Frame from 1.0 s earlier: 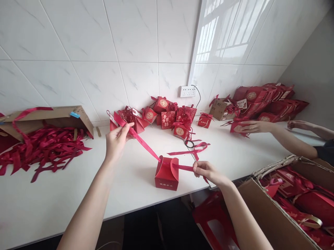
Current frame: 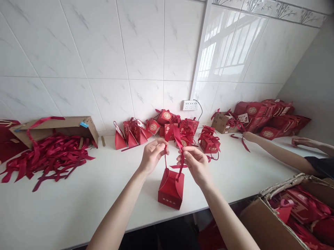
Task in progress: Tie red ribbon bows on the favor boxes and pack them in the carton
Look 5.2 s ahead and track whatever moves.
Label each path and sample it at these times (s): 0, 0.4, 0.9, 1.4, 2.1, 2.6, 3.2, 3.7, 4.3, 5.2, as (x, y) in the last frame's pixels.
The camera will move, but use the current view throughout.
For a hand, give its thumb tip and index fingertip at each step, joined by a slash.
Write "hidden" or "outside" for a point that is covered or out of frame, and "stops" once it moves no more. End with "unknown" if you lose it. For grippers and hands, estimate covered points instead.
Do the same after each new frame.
red favor box: (171, 190) (164, 185) (146, 186) (151, 197) (157, 212) (157, 216) (154, 197) (153, 190) (153, 188) (162, 196)
red satin ribbon: (175, 154) (167, 146) (144, 145) (146, 147) (153, 165) (153, 165) (153, 173) (152, 175) (154, 178) (161, 193)
left hand: (165, 144)/(167, 146) (155, 148)/(156, 146) (150, 149)/(149, 148) (147, 145)/(148, 145) (162, 163)/(157, 164) (159, 165)/(155, 161) (116, 171)/(116, 172) unknown
right hand: (185, 152)/(183, 150) (171, 142)/(172, 136) (148, 148)/(151, 155) (152, 144)/(154, 145) (153, 167)/(157, 161) (159, 159)/(156, 163) (182, 161)/(188, 162) (191, 170)/(199, 172) (174, 178)/(175, 175) (173, 189)/(181, 193)

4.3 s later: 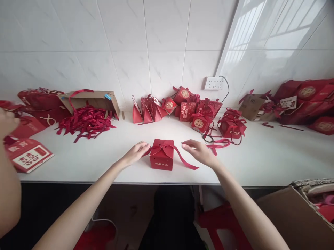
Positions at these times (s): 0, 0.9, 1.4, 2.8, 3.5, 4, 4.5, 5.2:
red favor box: (162, 155) (169, 163) (170, 163) (171, 168) (173, 171) stops
red satin ribbon: (163, 147) (169, 160) (169, 160) (171, 163) (173, 166) (166, 160) stops
left hand: (149, 147)/(147, 151) (155, 160)/(145, 166) (156, 161)/(153, 169) (159, 163)/(151, 173) (156, 171)/(150, 174) (158, 164)/(158, 161) (167, 159)/(167, 162) (170, 154)/(167, 155)
right hand: (184, 148)/(185, 148) (181, 158)/(188, 164) (182, 158)/(188, 165) (180, 159)/(186, 164) (186, 163)/(190, 169) (169, 156)/(168, 160) (170, 159)/(168, 156) (168, 160)/(176, 160)

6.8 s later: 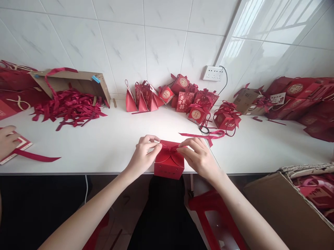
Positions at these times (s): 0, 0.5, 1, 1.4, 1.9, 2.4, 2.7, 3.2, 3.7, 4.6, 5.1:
red favor box: (170, 160) (169, 161) (170, 161) (168, 160) (172, 163) (173, 164) (175, 166) (176, 165) stops
red satin ribbon: (170, 149) (171, 153) (168, 155) (168, 155) (172, 156) (172, 156) (175, 157) (177, 155) (176, 152) (174, 155) (175, 155)
left hand: (160, 144)/(162, 153) (161, 150)/(162, 154) (161, 156)/(161, 159) (156, 152)/(157, 157) (159, 154)/(157, 157) (161, 161)/(166, 156) (167, 156)/(174, 158) (171, 154)/(174, 156) (171, 154)/(177, 151) (164, 155)/(155, 162) (161, 152)/(156, 161)
right hand: (183, 149)/(178, 152) (189, 153)/(180, 156) (172, 156)/(183, 163) (177, 156)/(182, 161) (185, 149)/(189, 151) (167, 147)/(169, 150) (169, 142)/(172, 147) (186, 146)/(190, 151) (187, 143)/(194, 155) (187, 153)/(193, 163) (190, 156)/(193, 160)

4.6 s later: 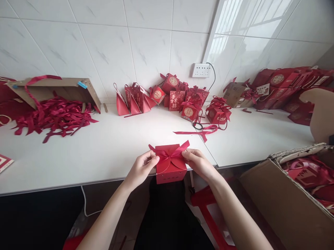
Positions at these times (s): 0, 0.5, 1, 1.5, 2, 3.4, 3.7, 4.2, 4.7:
red favor box: (170, 164) (170, 164) (169, 164) (167, 164) (172, 167) (167, 154) (167, 153) (170, 153) (171, 153)
red satin ribbon: (169, 156) (170, 154) (169, 154) (168, 153) (171, 157) (169, 146) (168, 146) (171, 147) (170, 150)
left hand: (159, 156)/(151, 165) (155, 153)/(151, 163) (160, 139)/(160, 144) (165, 139)/(162, 145) (168, 146)/(165, 151) (195, 227)/(198, 229) (152, 150)/(155, 147) (161, 147)/(165, 142) (166, 144)/(169, 142)
right hand: (181, 151)/(189, 160) (185, 154)/(189, 158) (180, 138)/(180, 144) (166, 141)/(167, 144) (169, 150)/(164, 144) (194, 149)/(196, 141) (171, 174)/(171, 153) (174, 166)/(166, 163) (171, 169)/(164, 165)

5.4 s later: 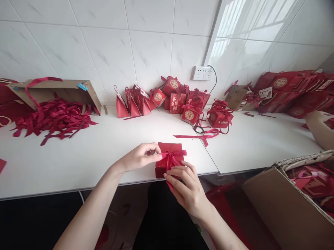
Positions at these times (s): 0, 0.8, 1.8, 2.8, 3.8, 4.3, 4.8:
red favor box: (169, 160) (169, 162) (170, 161) (169, 160) (171, 160) (171, 159) (183, 168)
red satin ribbon: (170, 155) (172, 156) (169, 158) (169, 153) (170, 154) (170, 152) (192, 175)
left hand: (164, 156)/(161, 160) (173, 153)/(172, 153) (170, 153)/(169, 155) (159, 146)/(150, 157) (156, 151)/(152, 164) (157, 145)/(156, 155) (195, 199)/(201, 203)
right hand: (172, 179)/(163, 176) (171, 179)/(163, 177) (184, 169)/(188, 184) (179, 143)/(187, 155) (181, 146)/(185, 156) (182, 170)/(179, 138) (187, 183)/(209, 148)

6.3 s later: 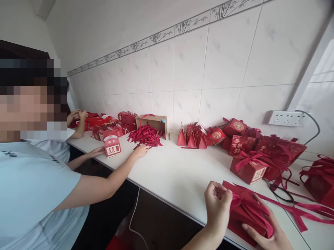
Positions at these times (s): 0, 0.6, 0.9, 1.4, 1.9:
red favor box: (244, 212) outside hidden hidden hidden
red satin ribbon: (245, 205) outside hidden hidden hidden
left hand: (233, 191)/(226, 192) outside unknown

